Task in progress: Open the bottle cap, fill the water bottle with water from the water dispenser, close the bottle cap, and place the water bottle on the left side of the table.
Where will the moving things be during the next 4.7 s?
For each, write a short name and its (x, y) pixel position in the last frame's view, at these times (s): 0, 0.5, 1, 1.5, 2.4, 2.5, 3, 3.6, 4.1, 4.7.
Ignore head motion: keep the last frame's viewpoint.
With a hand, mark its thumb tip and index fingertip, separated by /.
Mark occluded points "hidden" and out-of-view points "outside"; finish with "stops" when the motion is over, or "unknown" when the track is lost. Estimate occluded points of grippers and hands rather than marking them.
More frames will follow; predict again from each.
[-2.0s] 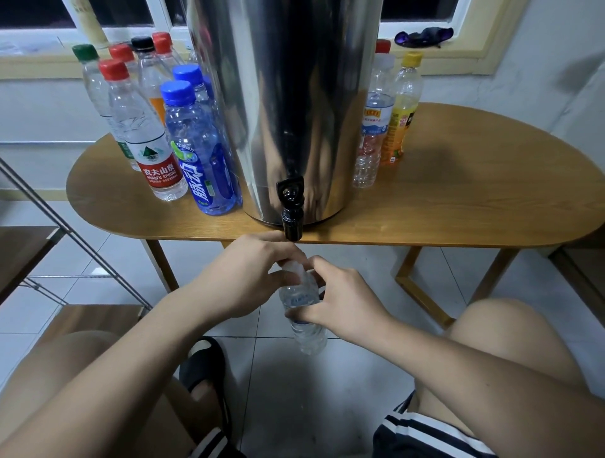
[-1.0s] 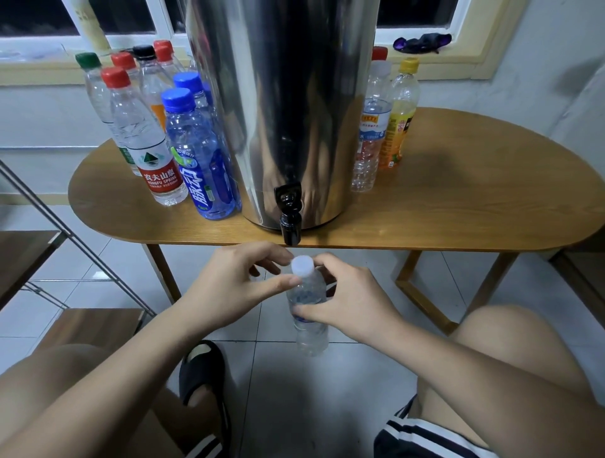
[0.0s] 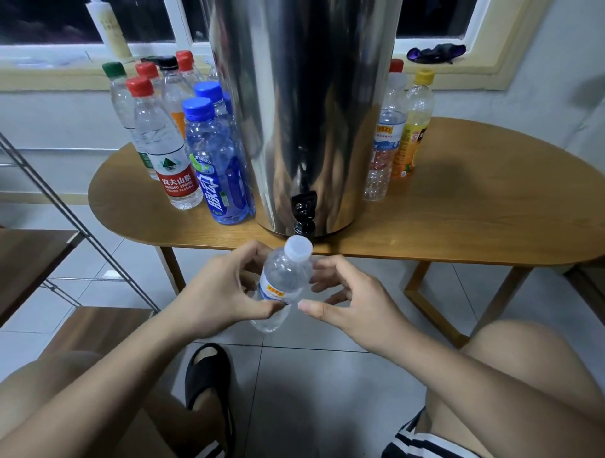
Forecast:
clear water bottle with blue and white label: (281, 283) (169, 186) (166, 166) (176, 148) stops
clear water bottle with blue and white label: (386, 141) (386, 141) (386, 141) (386, 141) (386, 141) (386, 141) (386, 140) (398, 155) (343, 250) (310, 310)
white bottle cap: (299, 247) (143, 108) (140, 106) (156, 90) stops
white bottle cap: (397, 79) (397, 79) (397, 79) (397, 79) (397, 79) (397, 79) (397, 79) (418, 88) (348, 187) (290, 261)
left hand: (281, 304)/(275, 270) (180, 191)/(162, 178) (183, 197)/(156, 172) (192, 172)/(167, 165) (253, 247)/(245, 238) (260, 254)/(255, 245) (261, 256)/(259, 244) (262, 255)/(261, 230) (265, 245)/(265, 226) (293, 274)/(293, 260)
right hand: (301, 304)/(313, 268) (305, 306)/(307, 285) (307, 308)/(309, 291) (309, 308)/(309, 291) (368, 221)/(374, 211) (372, 208)/(384, 195) (371, 180)/(392, 156) (378, 198)/(396, 181) (335, 298)/(345, 265) (313, 348)/(320, 310)

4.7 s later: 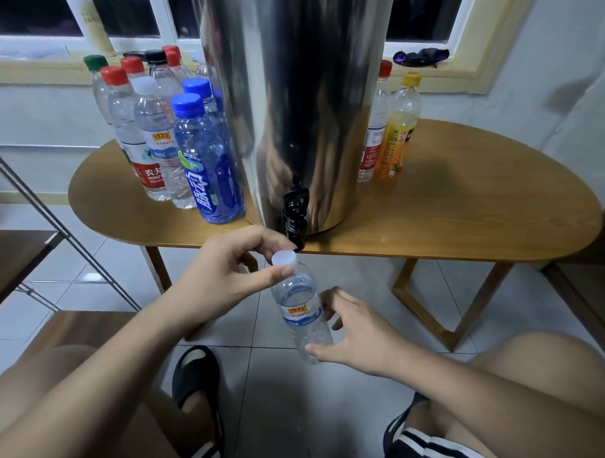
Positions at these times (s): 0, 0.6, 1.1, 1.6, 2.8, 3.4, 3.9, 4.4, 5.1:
clear water bottle with blue and white label: (302, 308) (321, 319) (323, 322) (322, 320) (319, 311) (312, 305) (310, 300) stops
white bottle cap: (284, 259) (296, 277) (295, 277) (294, 281) (235, 233) hidden hidden hidden hidden
black dispenser tap lever: (296, 201) (296, 201) (296, 201) (296, 201) (296, 201) (296, 201) (298, 206) stops
left hand: (285, 272)/(285, 258) (294, 288)/(301, 273) (302, 283)/(290, 277) (289, 294)/(297, 275) (252, 233)/(239, 218) (299, 239)/(287, 193) (297, 233)/(292, 194) (295, 232)/(297, 205) (297, 234)/(295, 202)
right hand: (305, 346)/(312, 308) (297, 321)/(305, 277) (296, 326)/(306, 285) (296, 326)/(306, 282) (296, 313)/(309, 272) (291, 308)/(307, 265) (290, 303)/(307, 263) (285, 303)/(304, 264) (285, 304)/(305, 266)

